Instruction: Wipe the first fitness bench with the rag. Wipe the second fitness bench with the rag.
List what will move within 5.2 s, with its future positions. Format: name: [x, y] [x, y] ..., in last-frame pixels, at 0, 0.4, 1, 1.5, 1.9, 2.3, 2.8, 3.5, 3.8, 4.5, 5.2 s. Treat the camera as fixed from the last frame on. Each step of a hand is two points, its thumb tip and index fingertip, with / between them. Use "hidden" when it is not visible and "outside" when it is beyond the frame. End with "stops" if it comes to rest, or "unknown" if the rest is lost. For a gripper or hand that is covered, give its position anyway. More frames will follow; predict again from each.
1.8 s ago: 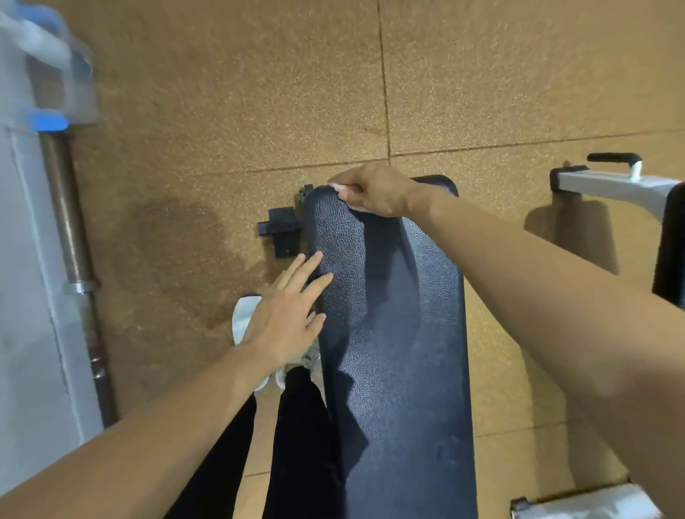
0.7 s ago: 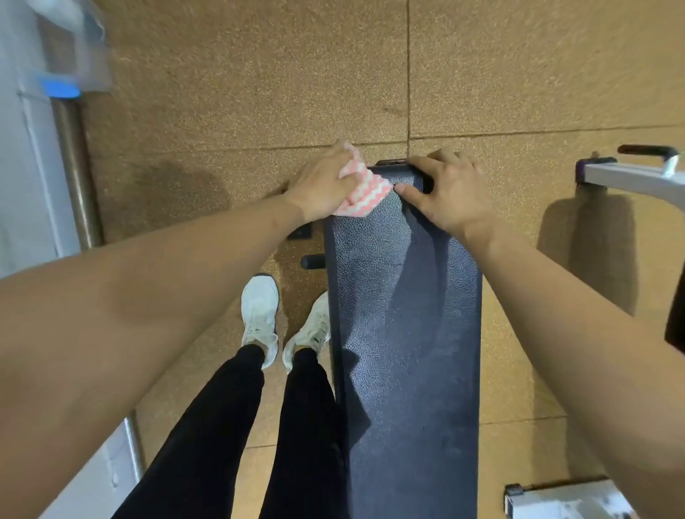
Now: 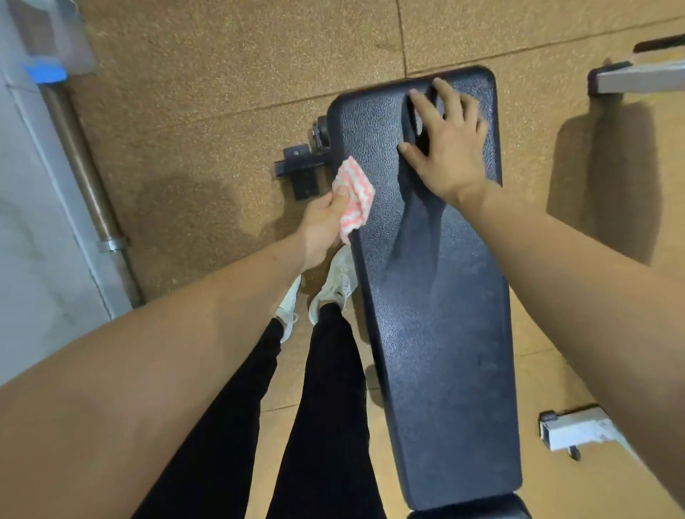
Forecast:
pink and white striped rag: [353, 196] [366, 274] [381, 360] [393, 418] [403, 452] [414, 510] outside [469, 495] [511, 488] outside outside
left hand: [345, 194]/[353, 201] [362, 272]/[370, 280] [380, 364]/[382, 363] [394, 424]/[393, 421] [408, 462]/[393, 436] [418, 516]/[408, 504] outside [406, 477]/[401, 490] [405, 474]/[402, 489] outside outside
right hand: [404, 147]/[417, 99] [449, 330]/[500, 301] [444, 361]/[498, 332] [471, 458]/[506, 440] [464, 486]/[504, 467] [475, 516]/[493, 494] outside [477, 491]/[478, 498] [519, 482]/[519, 493] outside outside

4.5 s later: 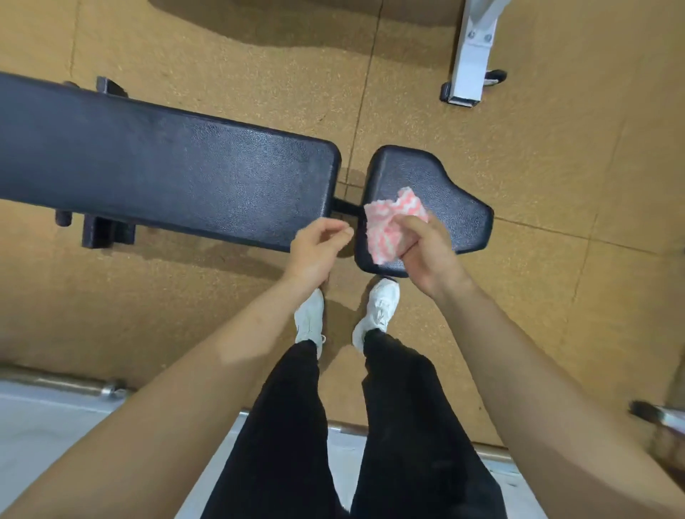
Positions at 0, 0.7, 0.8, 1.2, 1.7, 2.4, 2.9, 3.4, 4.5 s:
pink and white striped rag: [391, 226] outside outside outside outside outside outside outside outside
left hand: [349, 233]/[349, 232] outside outside outside outside outside outside outside outside
right hand: [391, 220]/[392, 209] outside outside outside outside outside outside outside outside

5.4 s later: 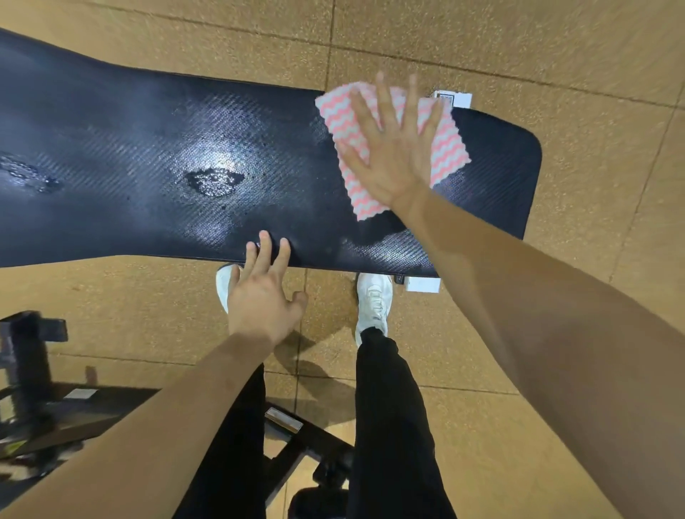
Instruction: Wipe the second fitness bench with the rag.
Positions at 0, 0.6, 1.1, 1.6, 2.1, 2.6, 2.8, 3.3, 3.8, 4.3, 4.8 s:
pink and white striped rag: [391, 147] [345, 218] [304, 129] [280, 226] [228, 123] [210, 204] [208, 223] [138, 117] [127, 161] [113, 196] [24, 80]
left hand: [300, 291]/[280, 238] [228, 274]/[199, 229] [222, 285]/[198, 232] [199, 284]/[177, 233] [157, 279]/[116, 234] [138, 287]/[115, 238] [107, 282]/[72, 236] [90, 274]/[54, 232] [76, 275]/[48, 226] outside outside
right hand: [343, 139]/[361, 93] [306, 252]/[304, 209] [252, 119]/[267, 72] [249, 266]/[245, 219] [180, 129]/[185, 80] [176, 240]/[173, 192] [184, 260]/[175, 218] [87, 129]/[85, 80] [89, 203]/[84, 153] [85, 239]/[74, 195] outside

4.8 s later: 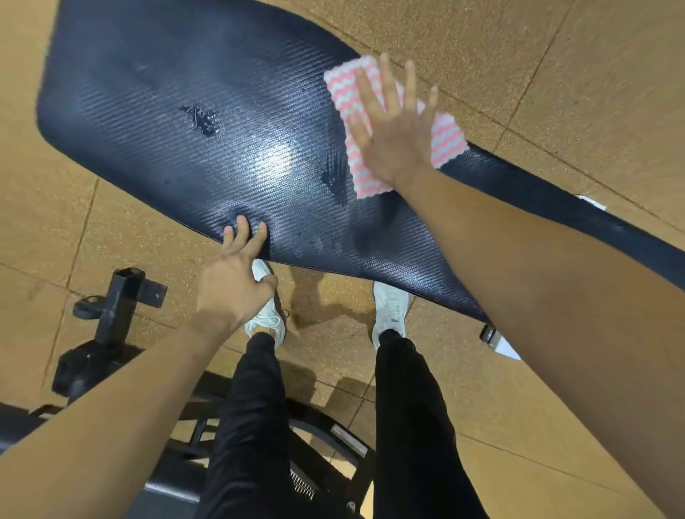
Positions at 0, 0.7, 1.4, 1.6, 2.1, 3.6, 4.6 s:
pink and white striped rag: [393, 126] [334, 211] [302, 159] [278, 213] [290, 70] [199, 25] [156, 52]
left hand: [272, 272]/[259, 219] [229, 243]/[201, 196] [220, 252]/[207, 195] [199, 242]/[200, 197] [161, 222]/[140, 165] [97, 198]/[79, 136] [63, 190]/[49, 132]
right hand: [354, 112]/[366, 68] [300, 248]/[289, 207] [255, 176]/[263, 133] [237, 252]/[230, 210] [240, 60]/[255, 13] outside [103, 56]/[122, 10]

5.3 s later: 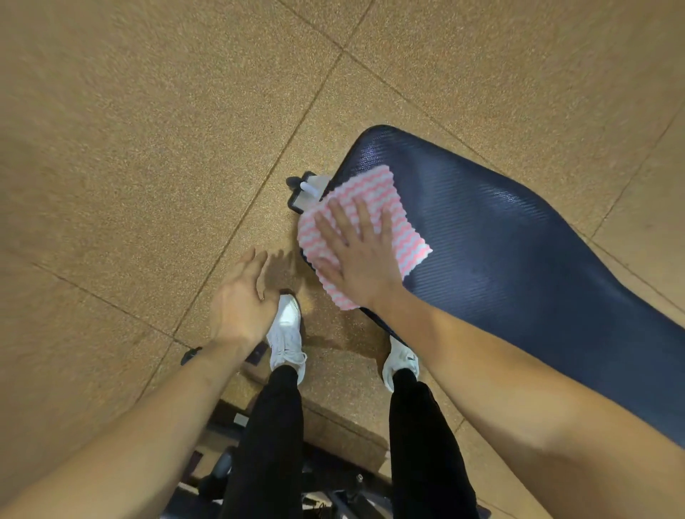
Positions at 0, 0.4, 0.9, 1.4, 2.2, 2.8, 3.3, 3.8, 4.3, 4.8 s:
pink and white striped rag: [362, 234] [349, 235] [378, 171] [389, 167] [425, 161] [491, 187] [539, 220] [593, 281] [629, 314] [660, 345]
left hand: [269, 289]/[260, 249] [273, 296]/[270, 269] [298, 252]/[301, 229] [399, 178]/[385, 130] [446, 158]/[414, 150] [531, 188]/[488, 185] [575, 228]/[530, 212] [631, 300]/[597, 273] [664, 330]/[640, 301] outside
right hand: [319, 258]/[324, 213] [313, 257]/[305, 219] [339, 160]/[344, 119] [470, 200]/[513, 174] [468, 250]/[509, 241] [494, 320]/[530, 318] [544, 350]/[585, 366] [547, 369]/[578, 366] [628, 430]/[656, 453] [635, 443]/[669, 450]

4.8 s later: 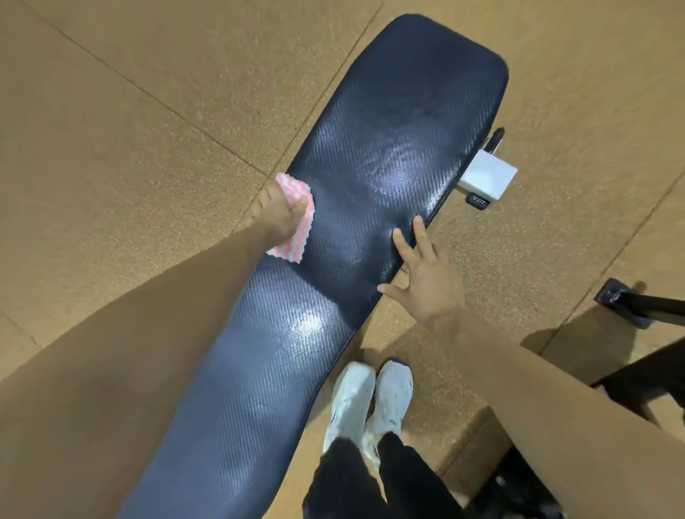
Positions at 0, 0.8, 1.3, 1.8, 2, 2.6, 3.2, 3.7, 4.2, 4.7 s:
pink and white striped rag: [292, 217] [350, 116] [415, 52] [489, 74] [497, 59] [478, 96] [463, 167] [428, 223] [404, 253] [357, 330]
left hand: [299, 199]/[269, 184] [364, 87]/[343, 91] [430, 19]/[414, 26] [521, 94]/[518, 97] [519, 73]/[529, 46] [442, 155]/[418, 106] [421, 260]/[398, 232] [412, 331]/[382, 289] [362, 410]/[318, 394] [346, 442]/[293, 425]
right hand: [378, 282]/[398, 228] [464, 157]/[469, 139] [483, 165]/[484, 150] [561, 107]/[560, 101] [544, 65]/[534, 63] [485, 66]/[495, 58] [463, 131]/[490, 129] [423, 200]/[437, 198] [391, 252]/[396, 256] [345, 328]/[349, 331]

